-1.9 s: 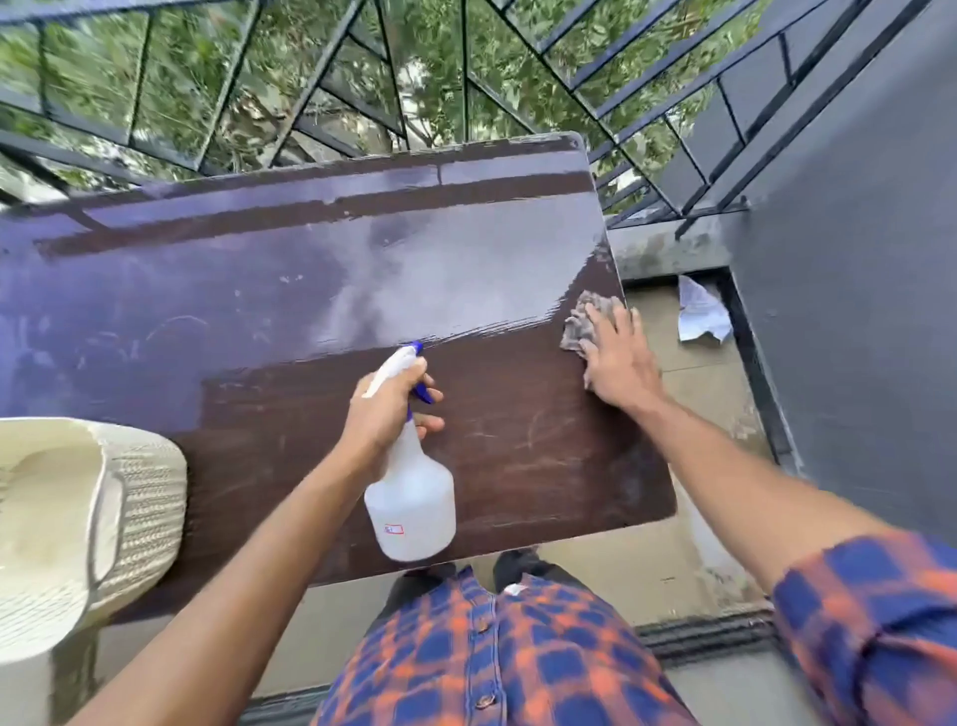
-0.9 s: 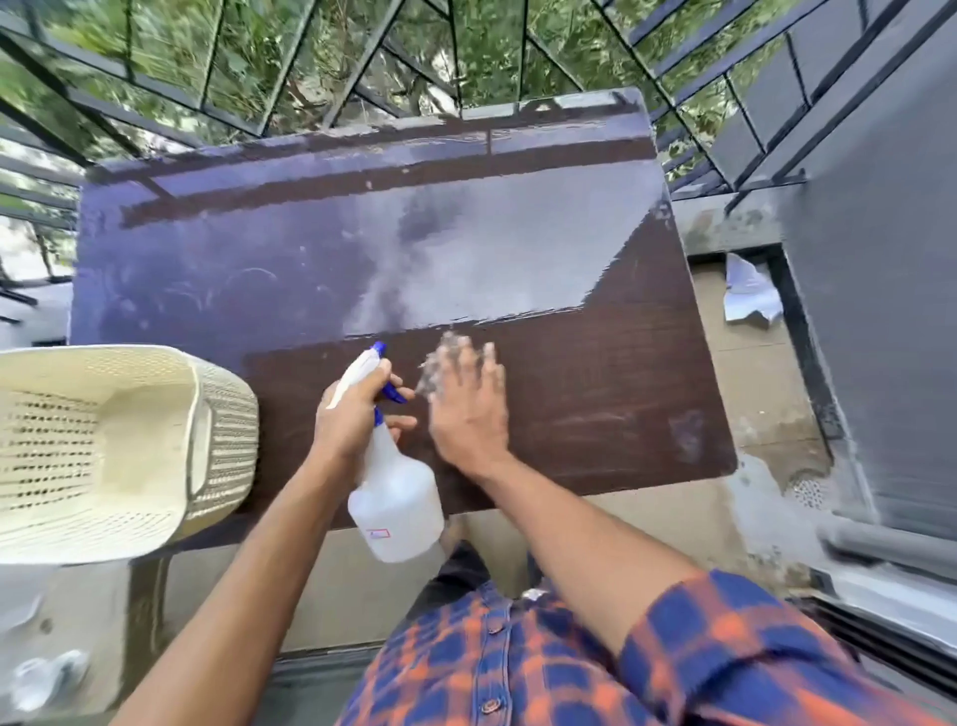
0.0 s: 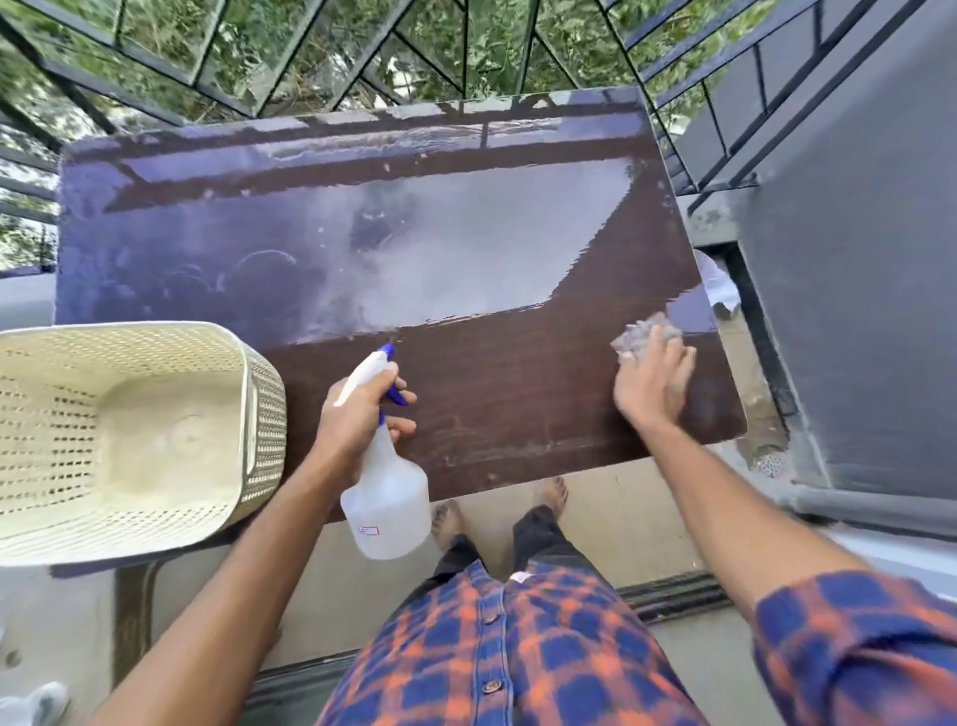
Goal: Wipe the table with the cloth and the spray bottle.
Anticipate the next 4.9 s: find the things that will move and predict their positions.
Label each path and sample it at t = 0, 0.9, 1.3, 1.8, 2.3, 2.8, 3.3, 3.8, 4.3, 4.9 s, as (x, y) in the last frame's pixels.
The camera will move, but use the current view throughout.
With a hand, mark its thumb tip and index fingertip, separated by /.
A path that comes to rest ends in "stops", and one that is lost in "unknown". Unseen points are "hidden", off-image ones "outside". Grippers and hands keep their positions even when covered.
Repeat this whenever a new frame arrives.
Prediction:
white spray bottle with blue nozzle: (384, 472) (356, 541) (388, 516) (431, 484) (512, 462) (562, 439) (589, 422) (589, 422) (574, 425) (483, 462)
dark checkered cloth: (643, 341) (436, 397) (555, 406) (599, 422) (632, 426) (679, 419) (709, 376) (718, 361) (708, 401) (495, 407)
left hand: (393, 368)/(404, 389) (362, 429)/(375, 446) (408, 407)/(417, 428) (456, 383)/(464, 405) (542, 367)/(545, 388) (593, 349)/(595, 370) (624, 333)/(624, 355) (620, 329)/(622, 351) (602, 330)/(606, 354) (493, 359)/(501, 379)
right hand: (626, 359)/(654, 335) (446, 416)/(432, 388) (561, 428)/(554, 398) (606, 441)/(603, 413) (634, 450)/(641, 413) (679, 441)/(685, 407) (706, 392)/(710, 368) (720, 371)/(727, 349) (712, 418)/(715, 387) (493, 431)/(481, 404)

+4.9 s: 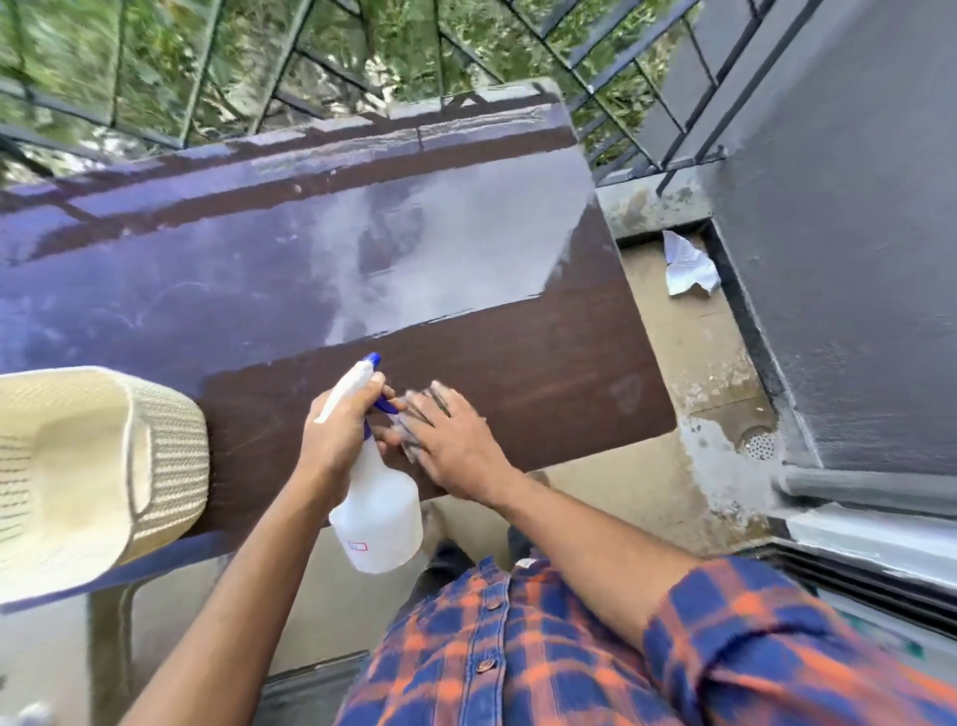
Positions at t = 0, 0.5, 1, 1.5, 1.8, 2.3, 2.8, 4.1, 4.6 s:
white spray bottle with blue nozzle: (374, 482) (271, 559) (252, 539) (256, 356) (244, 293) (262, 306) (271, 298) (254, 466) (189, 676)
dark checkered cloth: (419, 419) (360, 354) (328, 471) (253, 250) (235, 147) (310, 164) (325, 185) (313, 356) (308, 508)
left hand: (380, 379)/(394, 397) (243, 452)/(259, 465) (231, 430)/(251, 446) (228, 269)/(244, 278) (205, 201)/(228, 218) (226, 212)/(247, 235) (237, 204)/(258, 225) (235, 357)/(255, 367) (167, 551)/(192, 557)
right hand: (415, 444)/(407, 416) (365, 370)/(361, 343) (326, 502)/(308, 492) (259, 262)/(246, 247) (243, 164)/(231, 142) (310, 182)/(307, 165) (325, 205)/(321, 180) (314, 391)/(297, 362) (327, 520)/(295, 507)

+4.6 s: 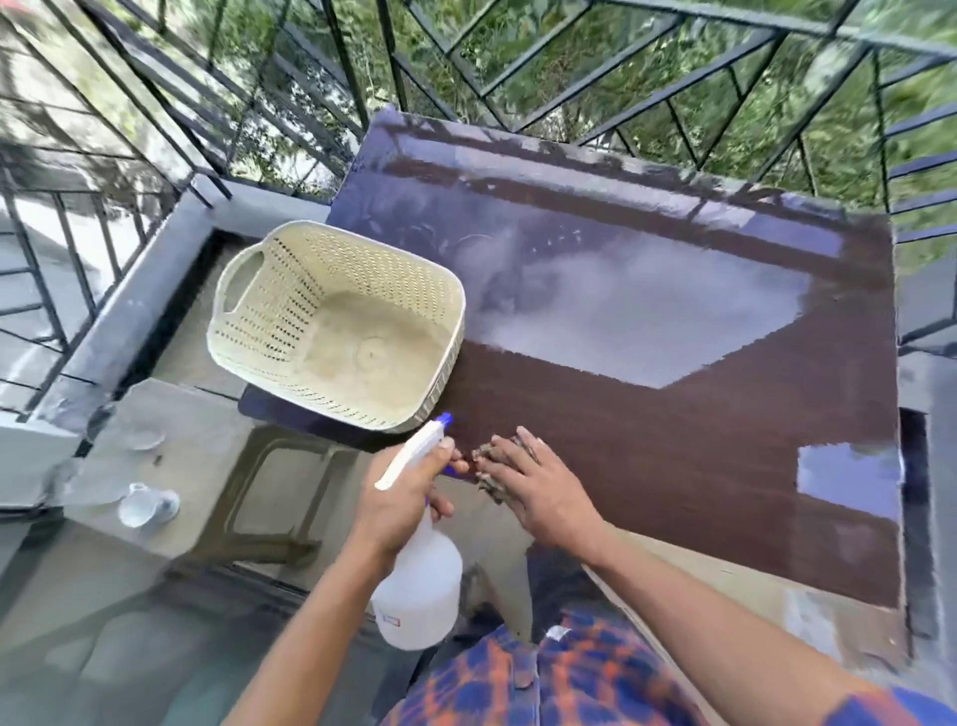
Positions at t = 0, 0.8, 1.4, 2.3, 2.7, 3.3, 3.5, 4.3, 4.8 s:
white spray bottle with blue nozzle: (420, 554) (337, 425) (275, 278) (275, 309) (290, 316) (552, 362) (705, 426) (796, 470) (817, 462)
dark checkered cloth: (496, 469) (488, 442) (372, 327) (367, 339) (377, 342) (644, 394) (796, 453) (854, 482) (811, 470)
cream plastic basket: (344, 329) (344, 329) (344, 329) (344, 329) (355, 325) (623, 373) (755, 430) (789, 468) (789, 468)
left hand: (449, 441)/(459, 457) (333, 288)/(358, 310) (295, 201)/(305, 221) (242, 294)/(219, 214) (249, 305)/(259, 305) (494, 341)/(487, 348) (637, 404)/(622, 405) (777, 480)/(782, 395) (893, 447)/(831, 421)
right hand: (505, 489)/(486, 461) (475, 434)/(462, 422) (357, 301)/(353, 308) (433, 306)/(476, 291) (455, 347)/(451, 368) (756, 402)/(755, 399) (913, 468)/(903, 466) (861, 464)/(872, 431) (798, 471)/(797, 437)

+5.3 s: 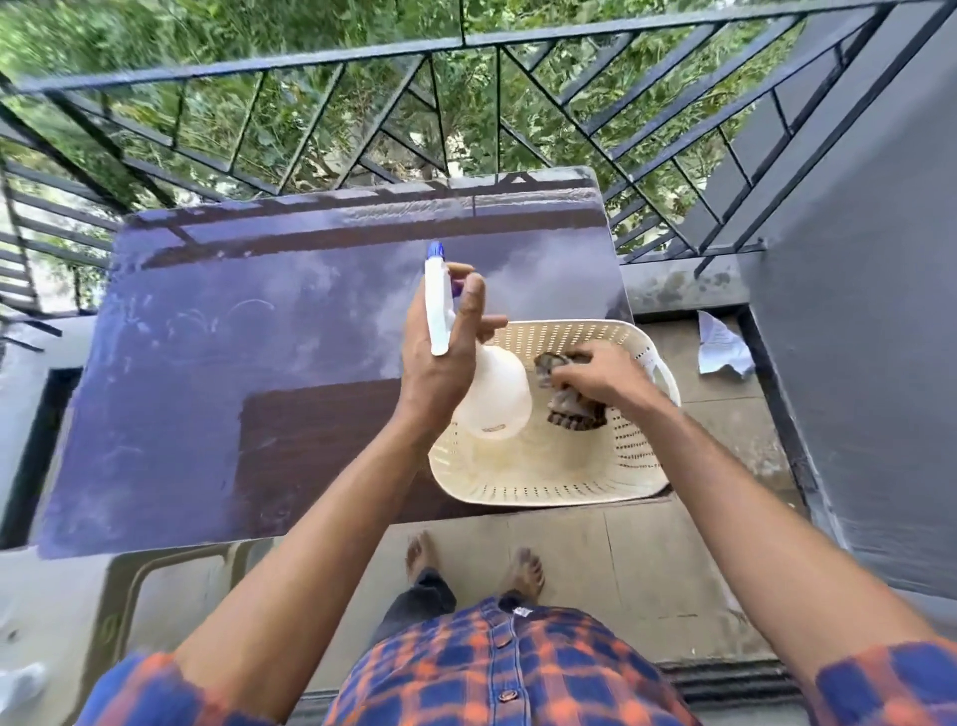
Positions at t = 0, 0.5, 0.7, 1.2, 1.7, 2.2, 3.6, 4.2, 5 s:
white spray bottle with blue nozzle: (476, 367) (178, 406) (58, 483) outside outside outside outside outside outside
dark checkered cloth: (570, 392) (367, 382) (282, 448) (252, 476) (152, 523) (243, 440) (119, 441) (58, 472) (53, 502)
left hand: (475, 279)/(471, 279) (100, 296)/(157, 296) outside/(56, 384) outside outside outside outside outside outside
right hand: (552, 376)/(557, 368) (371, 382)/(359, 348) (280, 447)/(292, 413) (243, 505)/(263, 476) (171, 544)/(160, 516) (240, 459)/(265, 433) (137, 457)/(144, 434) (81, 475)/(71, 459) (70, 511)/(78, 506)

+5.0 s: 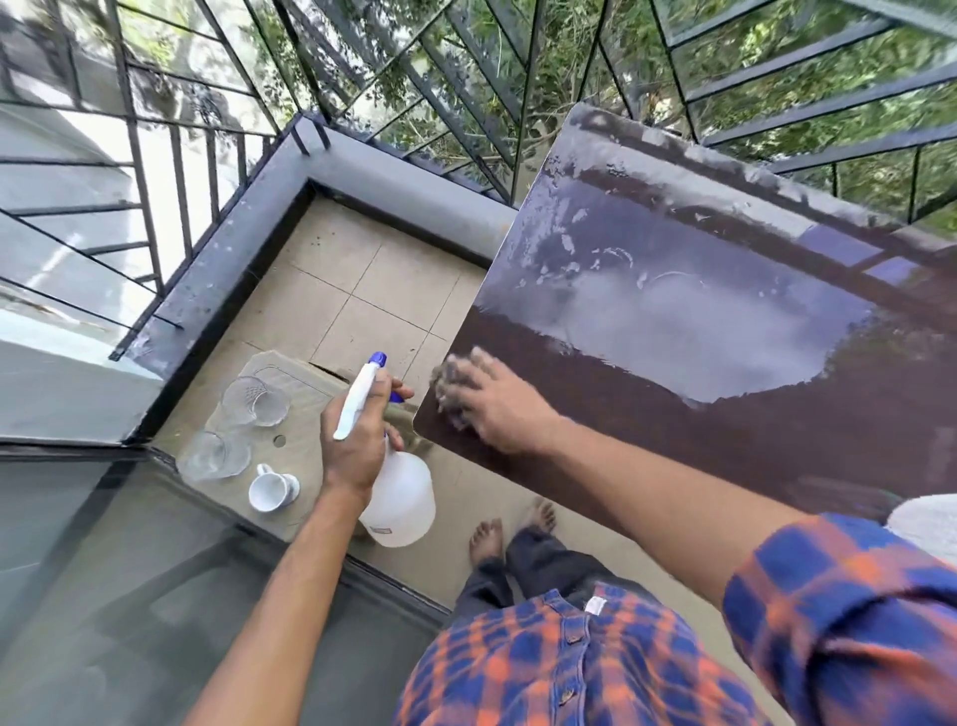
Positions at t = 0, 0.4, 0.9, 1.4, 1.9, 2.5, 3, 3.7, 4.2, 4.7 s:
white spray bottle with blue nozzle: (390, 472) (423, 424) (420, 291) (434, 244) (454, 221) (483, 186) (504, 188) (538, 213) (554, 231) (579, 266)
dark checkered cloth: (456, 389) (507, 280) (513, 230) (502, 284) (560, 158) (582, 115) (550, 214) (578, 245) (639, 163) (758, 254)
left hand: (382, 372)/(399, 386) (422, 317)/(440, 339) (439, 200)/(455, 215) (465, 160)/(473, 183) (483, 142)/(491, 161) (516, 108)/(522, 128) (538, 111)/(542, 131) (570, 132)/(577, 152) (589, 145)/(594, 166) (623, 180)/(625, 203)
right hand: (468, 407)/(456, 397) (514, 296)/(509, 270) (511, 244)/(508, 230) (505, 304)/(497, 281) (549, 180)/(557, 156) (580, 127)/(581, 106) (554, 229)/(549, 214) (586, 262)/(575, 241) (633, 181)/(630, 160) (752, 258)/(765, 245)

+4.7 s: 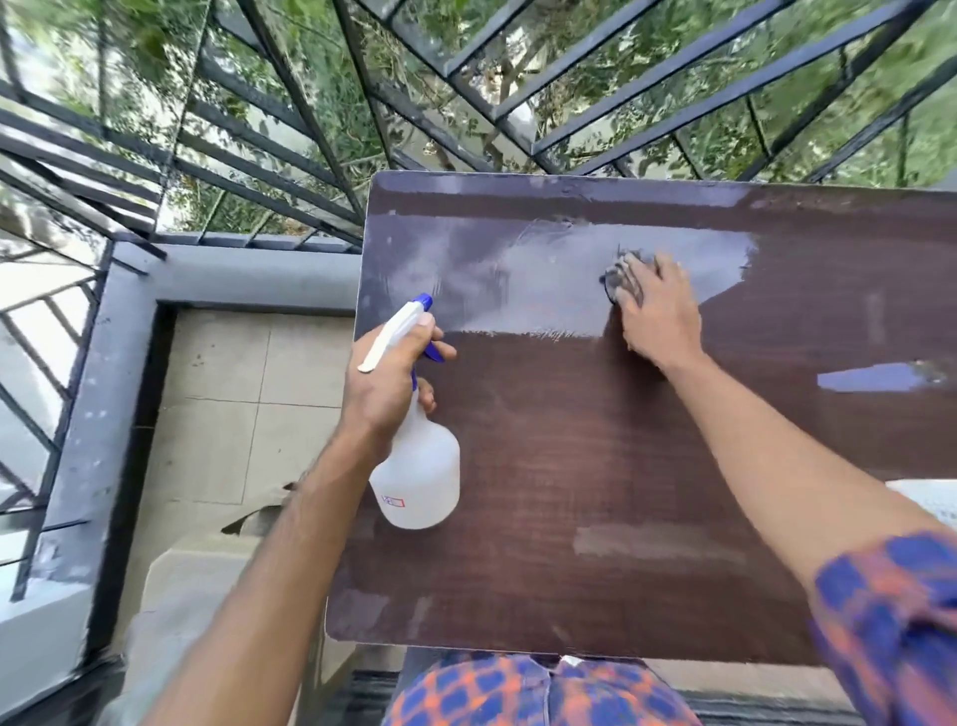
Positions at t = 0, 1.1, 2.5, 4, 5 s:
white spray bottle with blue nozzle: (414, 439) (545, 525) (508, 338) (341, 328) (294, 386)
dark checkered cloth: (624, 278) (562, 453) (551, 276) (383, 184) (355, 249)
left hand: (424, 317)/(440, 337) (582, 399)/(584, 421) (534, 225)/(543, 250) (331, 218)/(349, 236) (284, 271)/(303, 289)
right hand: (618, 290)/(628, 263) (569, 487)/(553, 447) (543, 297)/(545, 269) (382, 191)/(383, 176) (354, 276)/(346, 254)

